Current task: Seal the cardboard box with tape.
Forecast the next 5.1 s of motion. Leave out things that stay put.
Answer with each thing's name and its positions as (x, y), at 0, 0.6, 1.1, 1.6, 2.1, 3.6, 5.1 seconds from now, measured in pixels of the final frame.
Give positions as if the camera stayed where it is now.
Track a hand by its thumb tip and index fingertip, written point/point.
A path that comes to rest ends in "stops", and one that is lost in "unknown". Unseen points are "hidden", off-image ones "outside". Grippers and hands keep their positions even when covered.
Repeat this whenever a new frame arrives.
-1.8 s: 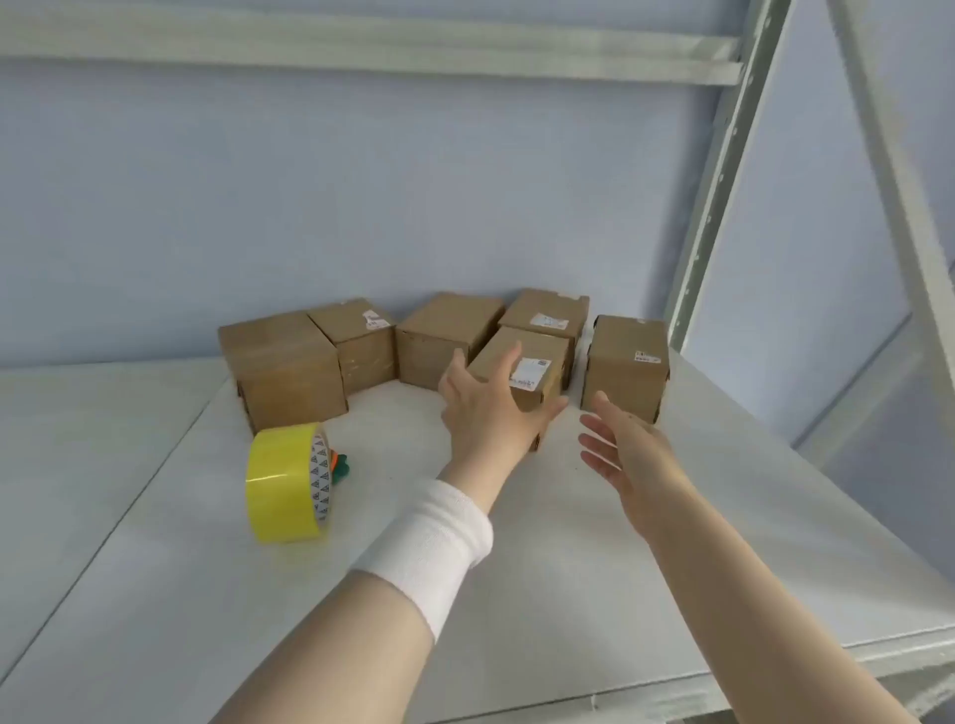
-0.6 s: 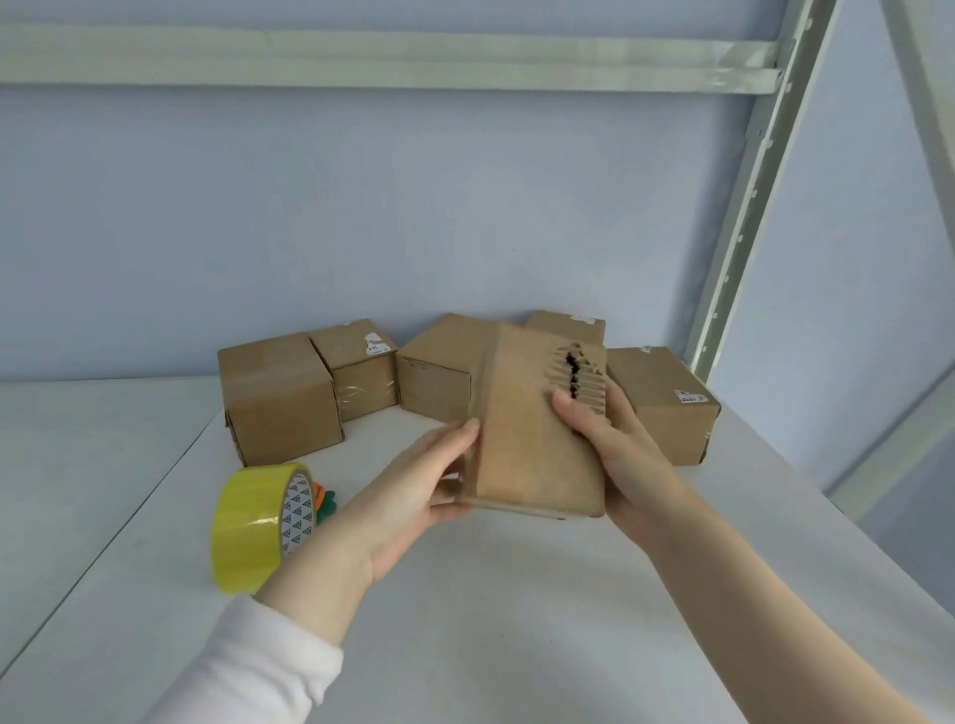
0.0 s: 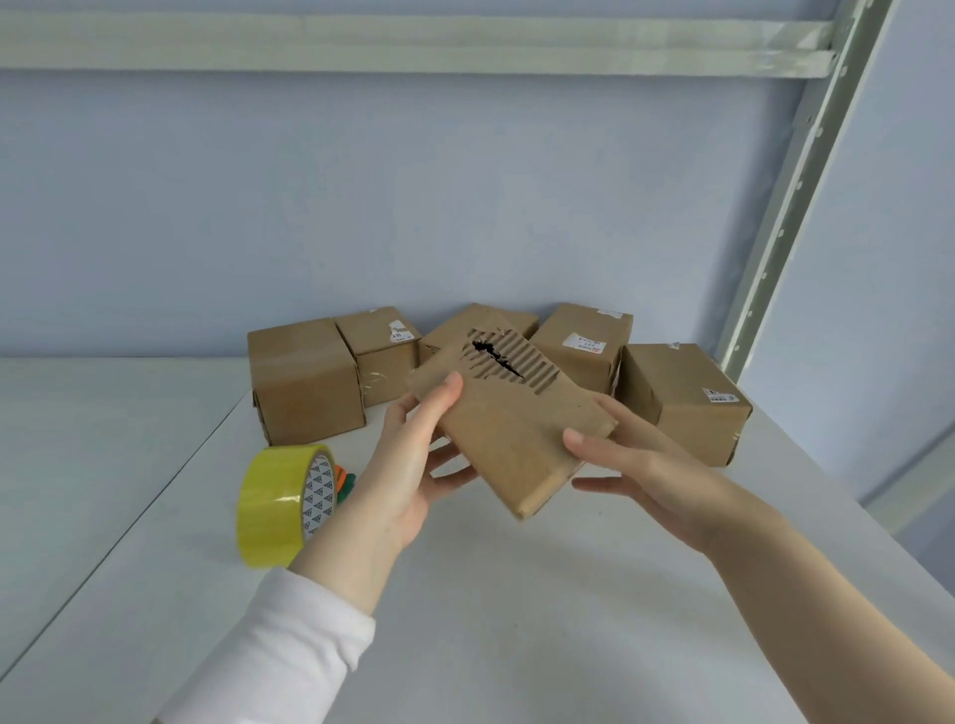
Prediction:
cardboard box with a torn patch: (512, 415) (518, 417) (500, 499) (449, 522) stops
roll of yellow tape: (286, 505) (286, 505) (286, 505) (286, 505) (267, 582) (456, 491) (462, 420)
orange carrot-shaped cutter: (342, 481) (342, 481) (342, 481) (342, 481) (300, 476) (580, 404) hidden
left hand: (464, 381)/(457, 387) (457, 393)/(472, 412) (438, 446)/(449, 422) (293, 383)/(320, 370) (261, 490)/(213, 494) (434, 386)/(407, 408) (443, 411)/(459, 411)
right hand: (559, 447)/(541, 390) (569, 410)/(571, 372) (534, 427)/(511, 437) (526, 375)/(538, 359) (273, 432)/(303, 414) (575, 375)/(565, 393) (471, 383)/(454, 406)

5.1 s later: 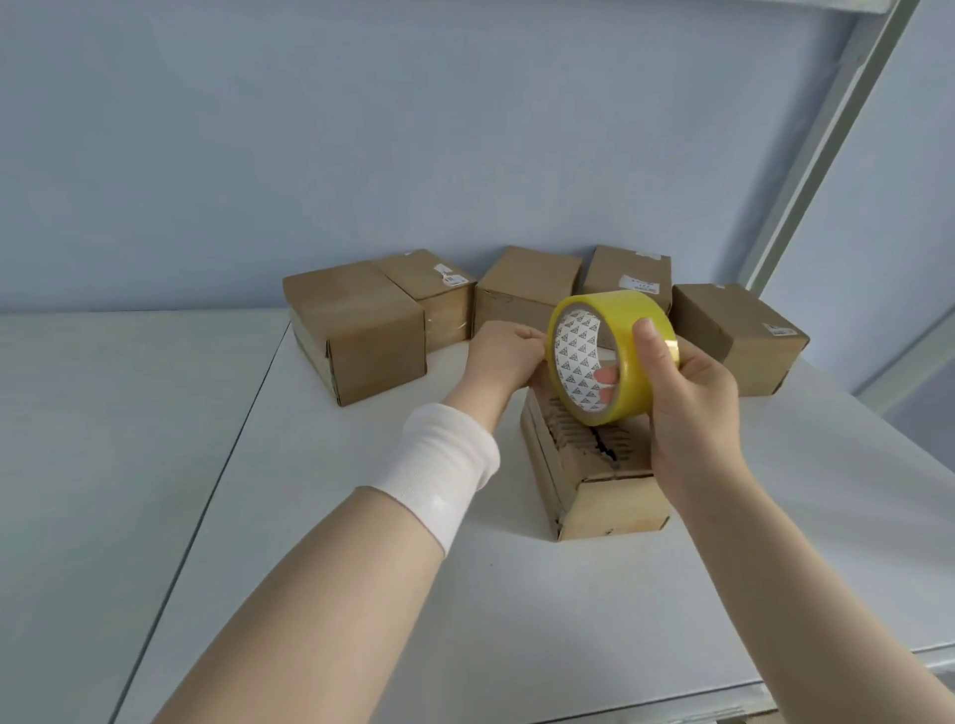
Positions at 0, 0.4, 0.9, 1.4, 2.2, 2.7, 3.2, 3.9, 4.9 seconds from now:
roll of yellow tape: (610, 357) (602, 355) (607, 352) (599, 351) (693, 532) (670, 494) (671, 568) (651, 578) (641, 552)
left hand: (530, 354)/(557, 352) (532, 366)/(548, 363) (544, 350)/(544, 359) (540, 362)/(553, 377) (583, 337)/(563, 371) (584, 350)/(576, 360) (583, 351)/(578, 364) (626, 386)/(612, 335) (675, 445)/(686, 384)
right hand: (629, 317)/(610, 342) (615, 286)/(598, 331) (627, 339)/(592, 355) (596, 335)/(578, 360) (686, 433)/(666, 499) (674, 491)/(660, 528) (678, 548)/(658, 589) (640, 518)/(639, 570) (628, 490)/(624, 531)

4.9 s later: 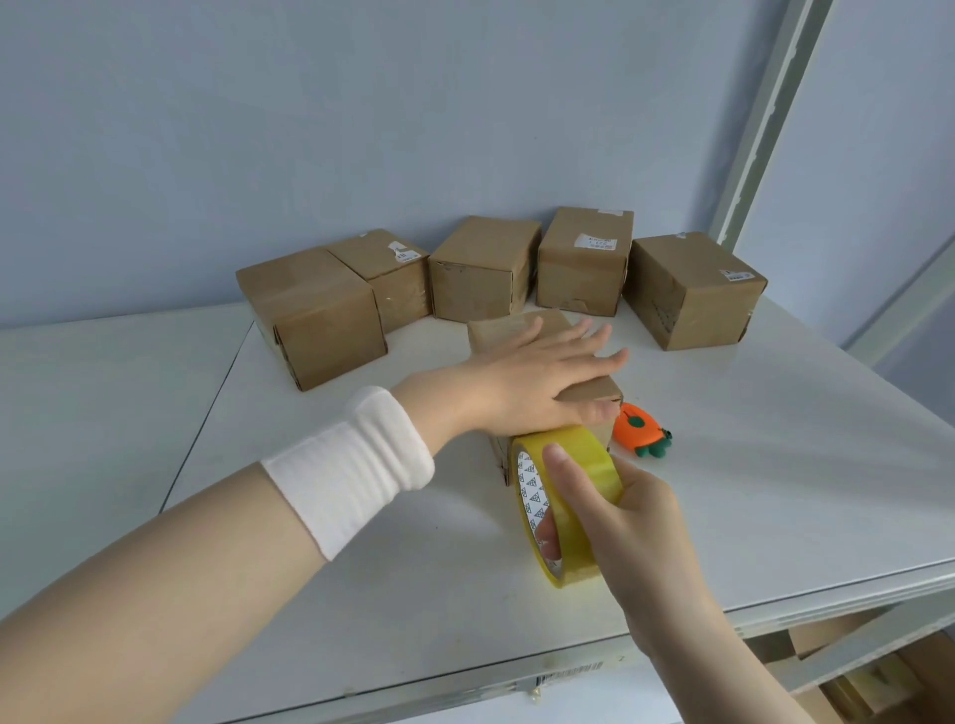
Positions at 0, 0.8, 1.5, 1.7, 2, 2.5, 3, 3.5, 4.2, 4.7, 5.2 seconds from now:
roll of yellow tape: (567, 505) (564, 488) (543, 472) (551, 476) (560, 476) (563, 476) (561, 478) (561, 476) (561, 488) (508, 490) (334, 489)
orange carrot-shaped cutter: (639, 430) (639, 430) (627, 423) (628, 384) (566, 364) (544, 369) (565, 363) (557, 370) (574, 331) (527, 333) (337, 373)
left hand: (609, 399)/(625, 338) (539, 291)/(520, 298) (524, 400)/(531, 409) (531, 398)/(538, 408) (529, 400)/(530, 405) (527, 394)/(525, 408) (532, 396)/(531, 407) (528, 392)/(528, 409) (541, 402)/(540, 412) (482, 399)/(497, 411) (307, 390)/(318, 403)
right hand: (544, 445)/(542, 485) (537, 417)/(538, 460) (626, 413)/(644, 406) (618, 387)/(623, 364) (548, 381)/(545, 362) (526, 395)/(529, 369) (550, 388)/(550, 365) (544, 394)/(545, 372) (551, 340)/(561, 319) (495, 328)/(516, 324) (289, 326)/(311, 365)

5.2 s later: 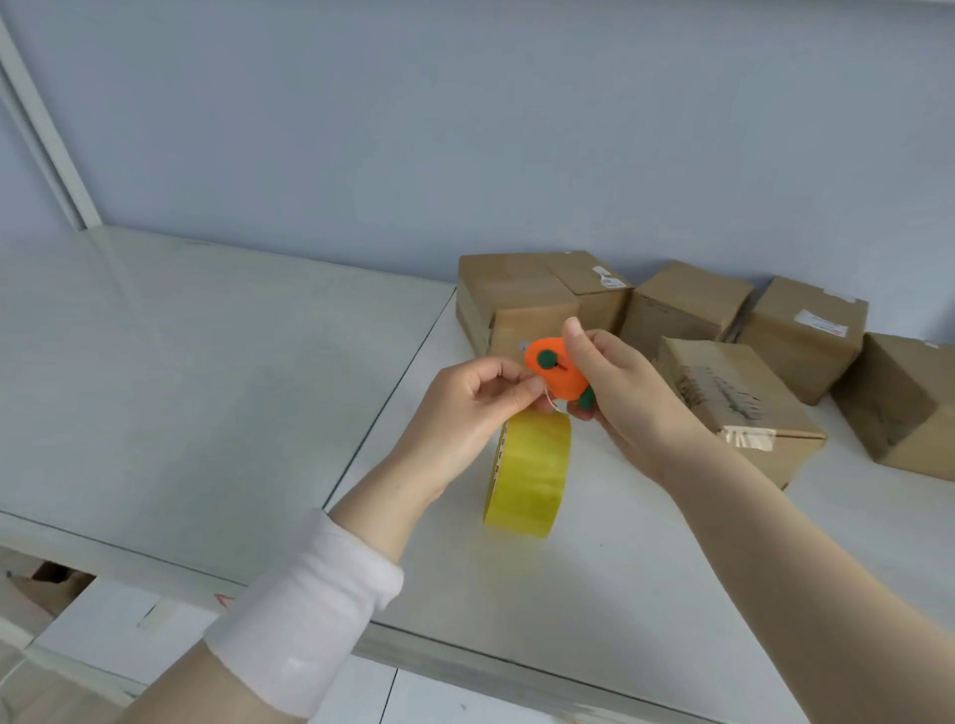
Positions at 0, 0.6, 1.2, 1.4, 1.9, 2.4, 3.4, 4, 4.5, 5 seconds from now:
cardboard box with a torn patch: (739, 411) (739, 411) (739, 411) (739, 411) (770, 479) (764, 475) (764, 475) (782, 468) (764, 464) (764, 464)
roll of yellow tape: (528, 472) (521, 454) (540, 449) (539, 438) (560, 403) (560, 403) (560, 403) (560, 403) (560, 403) (536, 460)
orange carrot-shaped cutter: (558, 370) (561, 349) (547, 385) (562, 380) (564, 394) stops
left hand: (545, 378)/(551, 392) (549, 390)/(543, 375) (543, 374)/(517, 327) (559, 365)/(549, 373) (812, 456)/(804, 390) (784, 399)/(763, 358) (782, 404)/(768, 363) (732, 416)/(660, 389) (677, 323)/(660, 284) (554, 415)/(535, 401)
right hand: (554, 319)/(544, 357) (535, 343)/(542, 314) (570, 334)/(566, 380) (656, 387)/(682, 352) (846, 442)/(798, 402) (788, 408)/(778, 367) (798, 406)/(786, 365) (786, 417)/(814, 430) (806, 413)/(844, 388) (568, 345)/(585, 323)

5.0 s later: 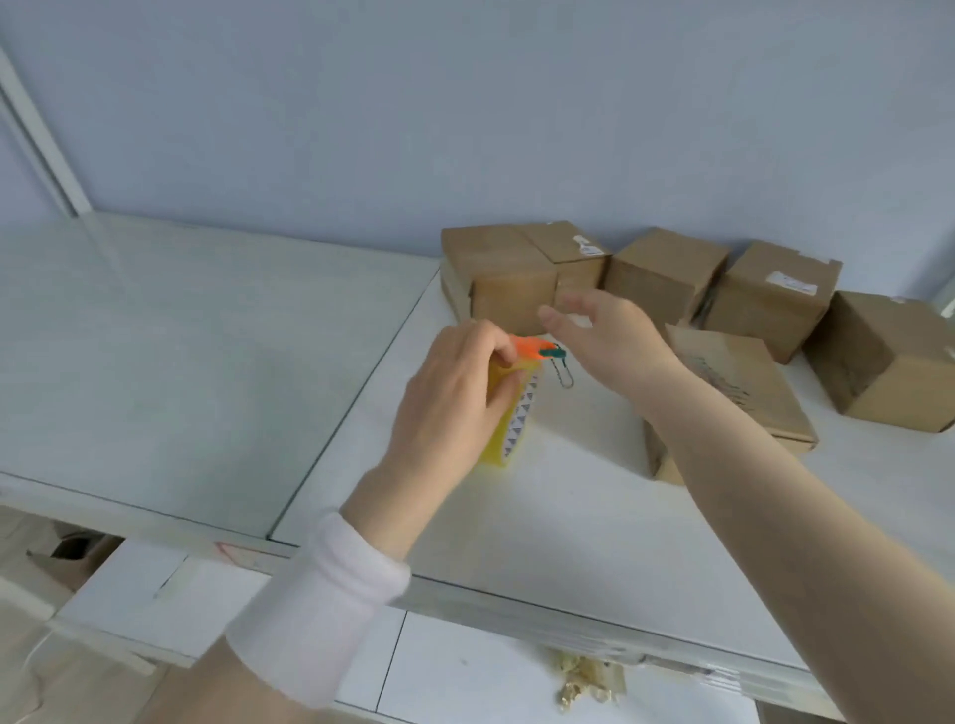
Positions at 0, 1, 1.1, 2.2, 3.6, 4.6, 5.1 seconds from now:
roll of yellow tape: (507, 413) (625, 368) (660, 357) (775, 320) (739, 311) (745, 343) (745, 519)
orange carrot-shaped cutter: (534, 349) (719, 259) (809, 261) (836, 477) stops
left hand: (521, 369)/(506, 359) (643, 278)/(619, 297) (670, 254)/(641, 277) (761, 254)/(747, 260) (688, 308)/(689, 322) (671, 337)/(670, 347) (708, 327)/(693, 347)
right hand: (538, 306)/(557, 287) (716, 239)/(719, 246) (814, 242)/(814, 242) (771, 323)/(765, 350) (764, 275)/(737, 293) (754, 289)/(725, 326) (756, 446)/(730, 487)

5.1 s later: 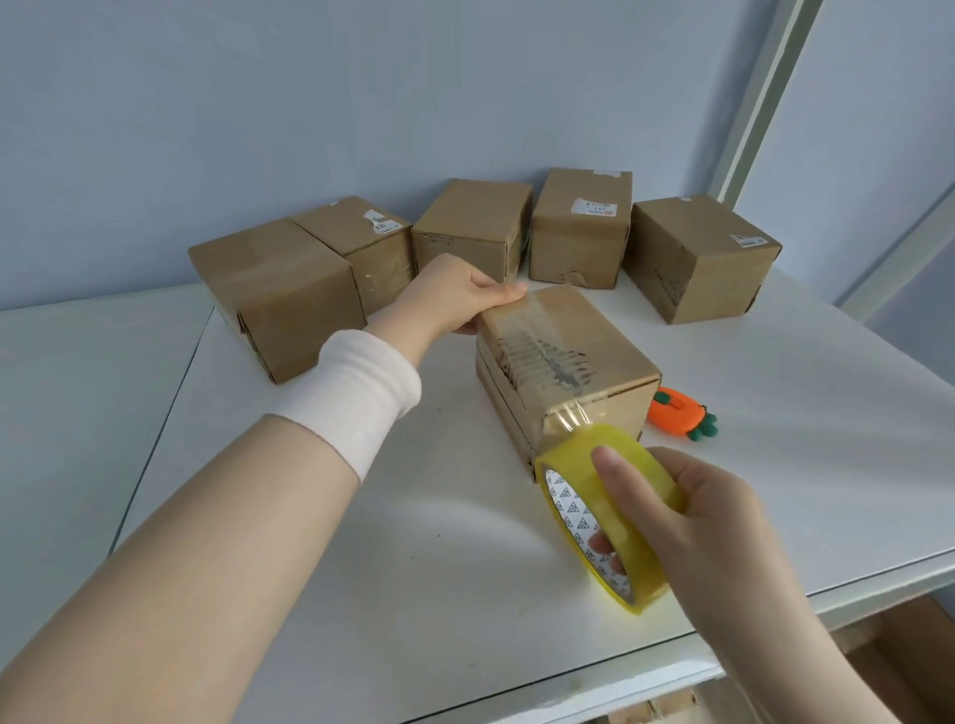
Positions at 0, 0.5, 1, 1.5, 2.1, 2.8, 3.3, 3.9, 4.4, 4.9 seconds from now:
cardboard box with a torn patch: (564, 373) (564, 373) (564, 373) (564, 373) (564, 373) (564, 373) (564, 373) (564, 354) (556, 366) (536, 328)
roll of yellow tape: (612, 517) (621, 527) (658, 481) (700, 549) (729, 429) (671, 559) (662, 553) (569, 219) (577, 256) (592, 372)
left hand: (528, 284)/(521, 309) (527, 279)/(540, 282) (527, 281)/(552, 284) (526, 281)/(553, 282) (524, 280)/(552, 285) (523, 282)/(551, 288) (577, 443)/(590, 319) (550, 299)/(510, 242) (555, 370)/(524, 261) (541, 374)/(512, 237)
right hand: (597, 438)/(587, 486) (629, 462)/(590, 492) (661, 394)/(607, 437) (676, 467)/(659, 507) (721, 275)/(677, 353) (657, 467)/(639, 510) (649, 446)/(634, 502) (558, 139)/(531, 207) (559, 285)/(551, 289) (581, 389)/(574, 404)

